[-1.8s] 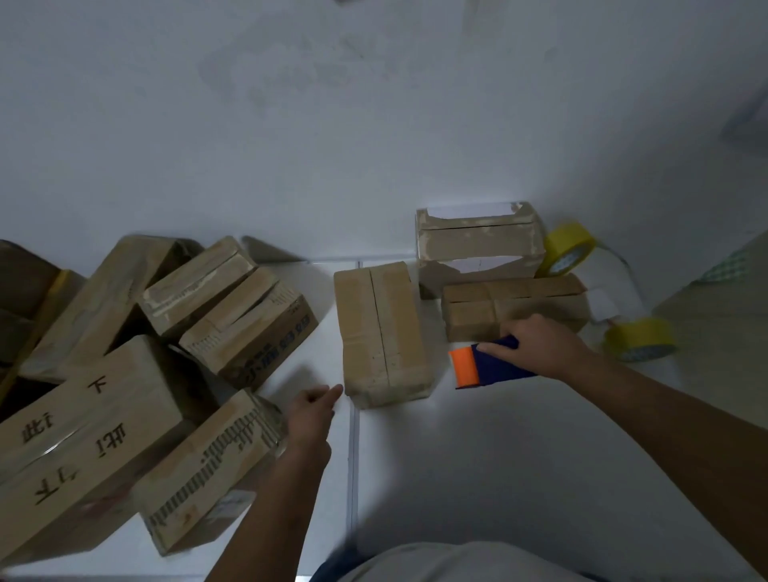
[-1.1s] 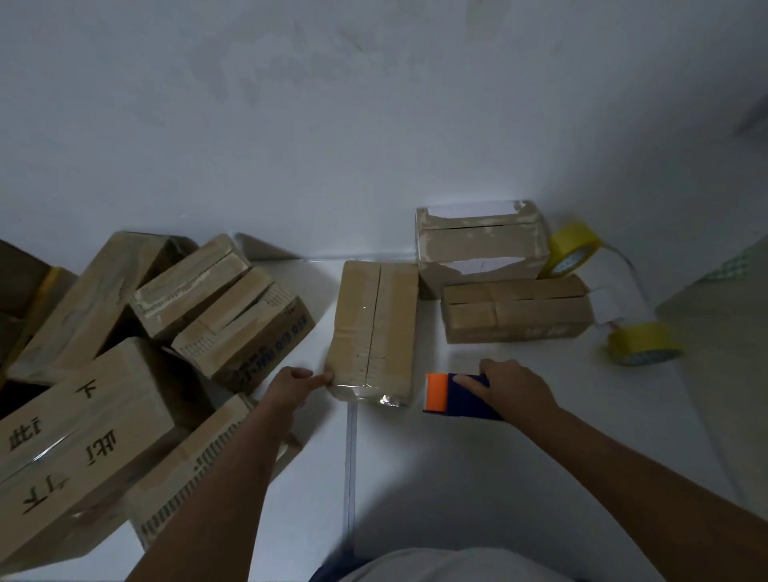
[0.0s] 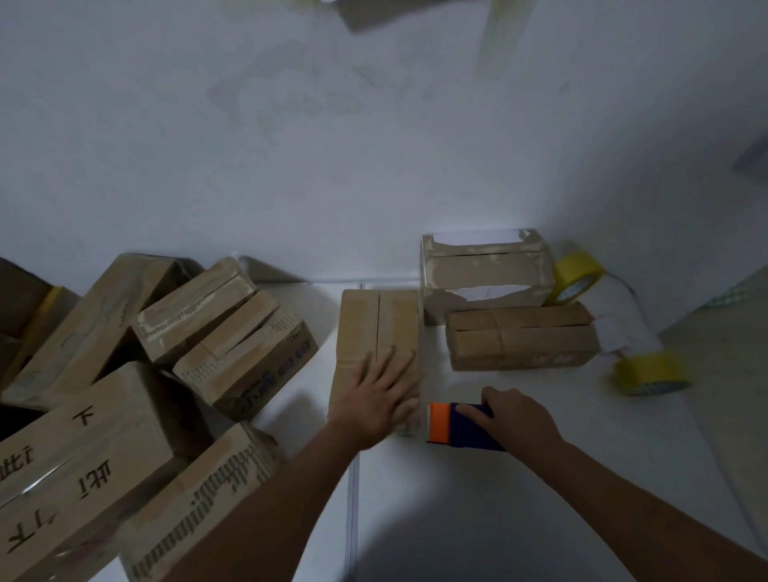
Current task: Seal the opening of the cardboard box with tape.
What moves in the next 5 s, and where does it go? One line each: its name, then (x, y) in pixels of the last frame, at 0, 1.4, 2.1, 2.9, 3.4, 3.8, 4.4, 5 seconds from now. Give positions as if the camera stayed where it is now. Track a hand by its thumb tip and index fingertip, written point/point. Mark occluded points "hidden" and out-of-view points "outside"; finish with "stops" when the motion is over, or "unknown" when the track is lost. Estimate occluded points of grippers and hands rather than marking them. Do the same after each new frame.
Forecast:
wide plain brown cardboard box: (377, 350) (376, 357) (374, 356) (377, 356) (376, 359) (377, 358) (376, 357) (386, 363)
orange and blue tape dispenser: (468, 426) (466, 426) (525, 421) stops
left hand: (413, 399)/(420, 364) (424, 412)/(424, 405) (424, 412)/(425, 404) (412, 426)/(413, 382) (391, 440)/(409, 382) (389, 434)/(409, 382) (387, 436)/(409, 380) (388, 434)/(416, 388)
right hand: (460, 403)/(491, 411) (463, 412)/(486, 407) (454, 420)/(447, 391) (451, 411)/(444, 410) (444, 401)/(438, 406) (424, 396)/(424, 395) (423, 417)/(422, 406) (411, 431)/(423, 418)

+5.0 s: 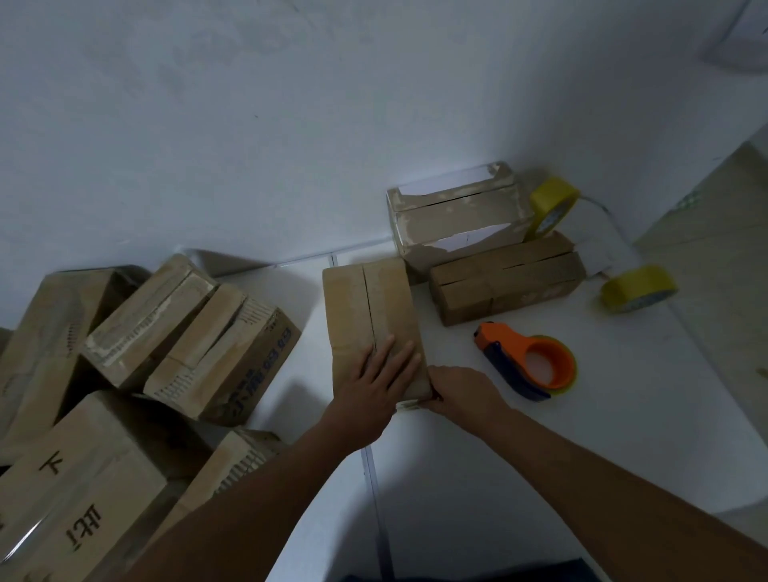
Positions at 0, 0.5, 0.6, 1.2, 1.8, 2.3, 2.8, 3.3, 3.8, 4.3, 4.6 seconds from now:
wide plain brown cardboard box: (376, 334) (368, 338) (371, 338) (382, 348) (382, 345) (384, 339) stops
left hand: (392, 404)/(413, 353) (350, 357)/(349, 339) (333, 389)/(319, 372) (336, 433)/(337, 431) (337, 427)/(338, 429) (351, 408)/(344, 402) (334, 400)/(349, 399) (340, 422)/(344, 393) (357, 429)/(350, 400) (366, 426)/(347, 355) (366, 420)/(350, 361)
right hand: (416, 397)/(425, 380) (391, 391)/(381, 357) (366, 407)/(360, 362) (379, 424)/(372, 371) (381, 423)/(375, 374) (380, 416)/(377, 373) (381, 417)/(376, 370) stops

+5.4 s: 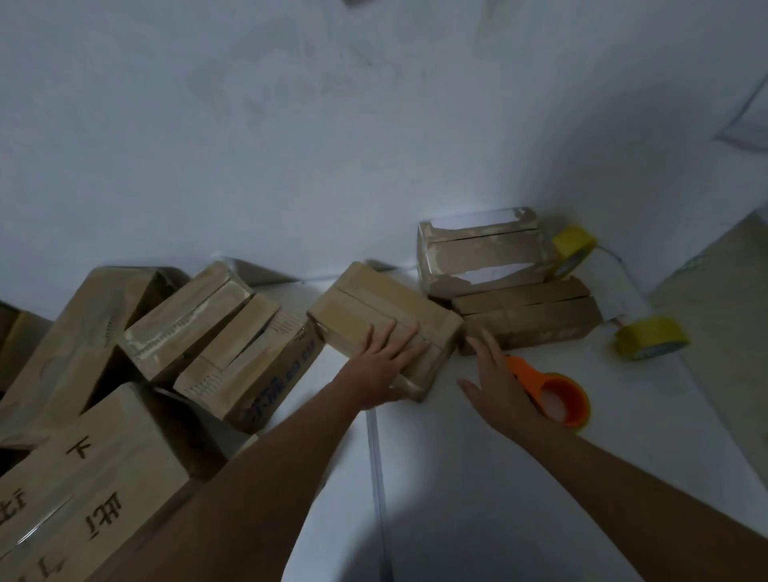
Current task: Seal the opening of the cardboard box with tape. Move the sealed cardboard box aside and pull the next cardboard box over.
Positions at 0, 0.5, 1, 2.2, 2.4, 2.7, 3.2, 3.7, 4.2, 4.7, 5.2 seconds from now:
wide plain brown cardboard box: (385, 326) (346, 298) stops
narrow brown cardboard box: (527, 314) (527, 314) (535, 313) (550, 470) (555, 475) stops
orange and blue tape dispenser: (550, 395) (538, 389) (573, 387) (573, 444) (575, 447) (572, 451) (573, 454) (572, 451) (583, 461) (561, 455) (556, 453)
left hand: (408, 396)/(423, 338) (363, 337)/(386, 292) (479, 359)/(482, 316) (486, 408)/(490, 396) (504, 404)/(507, 415) (510, 394)/(530, 412) (521, 405)/(526, 412) (513, 405)/(518, 409) (442, 396)/(447, 400) (441, 415)/(440, 410) (457, 419)/(443, 406)
right hand: (456, 378)/(468, 335) (512, 413)/(535, 395) (593, 400)/(592, 393) (589, 436)/(588, 454) (596, 441)/(593, 458) (583, 440)/(590, 458) (586, 442)/(588, 455) (588, 440)/(586, 449) (582, 444)/(599, 454) (548, 433)/(578, 443) (540, 428)/(576, 444)

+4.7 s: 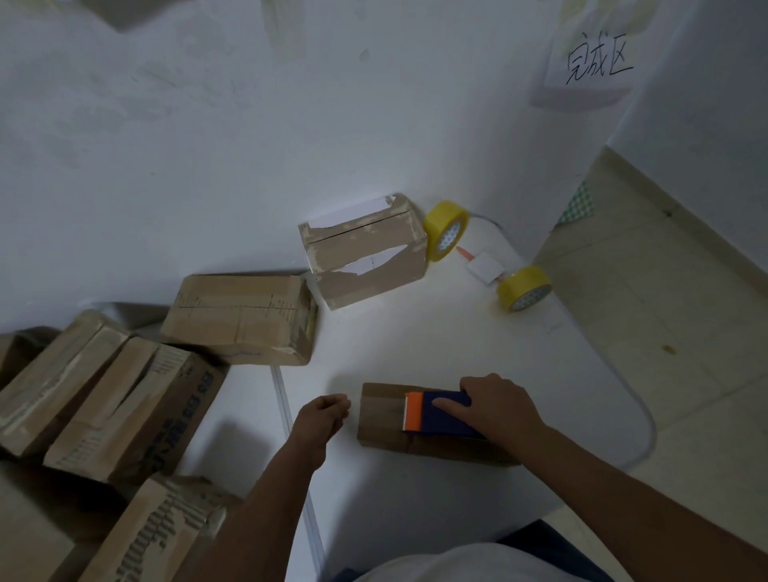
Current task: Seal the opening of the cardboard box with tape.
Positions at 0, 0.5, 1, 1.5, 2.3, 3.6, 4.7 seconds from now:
narrow brown cardboard box: (437, 432) (437, 432) (437, 432) (442, 434) (403, 421) (373, 386) (372, 383)
orange and blue tape dispenser: (449, 413) (444, 412) (445, 412) (452, 415) (502, 429) (460, 426) (487, 447)
left hand: (348, 405)/(349, 401) (363, 405)/(353, 396) (353, 413)/(348, 373) (394, 445)/(402, 380) (349, 437)/(365, 372) (378, 408)/(377, 369) (416, 409)/(412, 373)
right hand: (434, 397)/(466, 398) (428, 394)/(463, 399) (428, 392)/(463, 399) (437, 399)/(475, 402) (485, 415)/(524, 427) (451, 407)/(482, 424) (478, 434)/(511, 454)

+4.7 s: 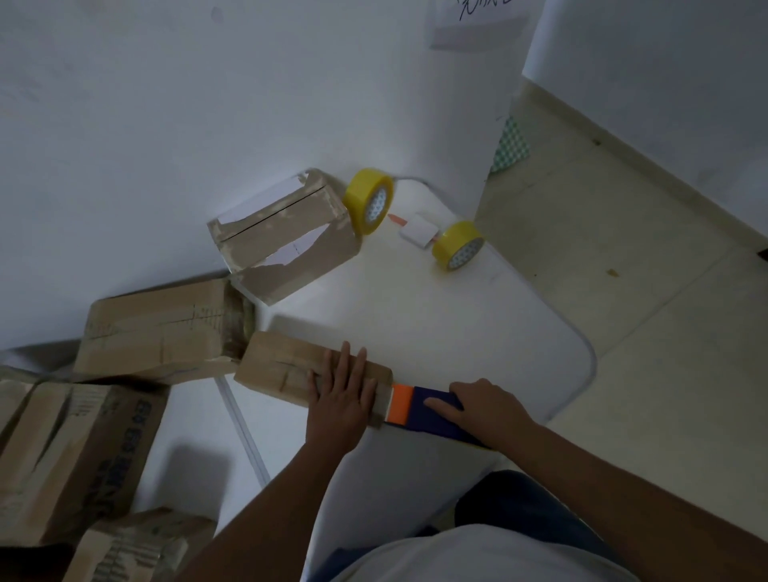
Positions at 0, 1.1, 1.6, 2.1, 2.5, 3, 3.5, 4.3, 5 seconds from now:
narrow brown cardboard box: (312, 376) (314, 377) (338, 340) stops
orange and blue tape dispenser: (434, 413) (431, 416) (441, 342) (439, 346) (439, 346) (441, 346) (431, 345) (405, 363) (399, 370)
left hand: (367, 389)/(358, 354) (390, 395)/(372, 358) (363, 420)/(366, 368) (321, 435)/(351, 374) (329, 420)/(347, 373) (336, 408)/(344, 365) (361, 337)/(378, 344) (346, 350)/(355, 361) (326, 377)/(335, 375)
right hand: (426, 402)/(462, 413) (418, 404)/(443, 413) (441, 366)/(445, 353) (362, 428)/(344, 422) (427, 374)/(415, 366) (435, 358)/(435, 362) (447, 319)/(449, 334) (401, 337)/(419, 352) (390, 348)/(406, 351)

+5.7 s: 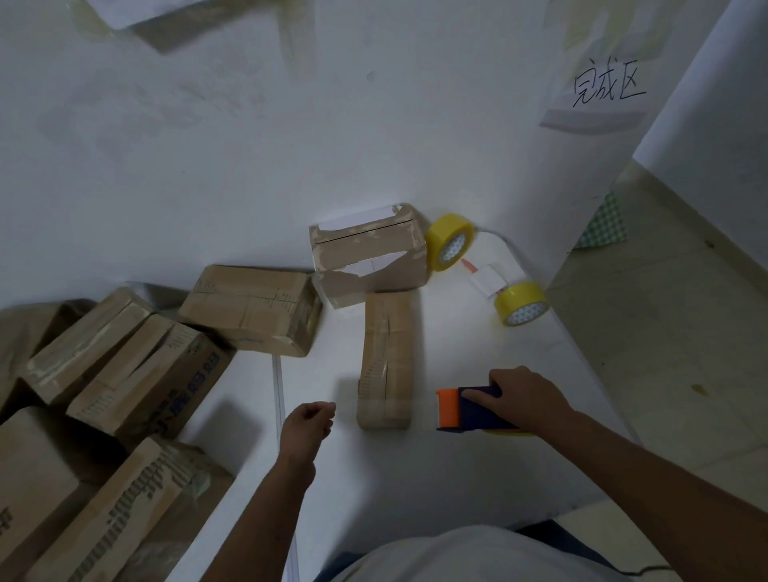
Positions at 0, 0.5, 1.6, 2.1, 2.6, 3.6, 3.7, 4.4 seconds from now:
narrow brown cardboard box: (388, 359) (388, 359) (385, 356) (385, 349) (388, 346) (366, 355) (366, 354) (377, 356)
orange and blue tape dispenser: (482, 409) (485, 410) (474, 418) (476, 418) (497, 415) (498, 353) (486, 354) (483, 369)
left hand: (333, 408)/(332, 409) (362, 410)/(338, 409) (357, 403)/(329, 404) (405, 403)/(410, 370) (406, 401)/(408, 375) (407, 401)/(408, 399) (408, 401)/(409, 397) (406, 412)/(409, 405)
right hand: (465, 389)/(496, 394) (467, 391)/(499, 396) (460, 399)/(492, 407) (462, 401)/(496, 407) (481, 400)/(514, 399) (502, 348)/(522, 343) (485, 360)/(499, 350) (442, 413)/(434, 408)

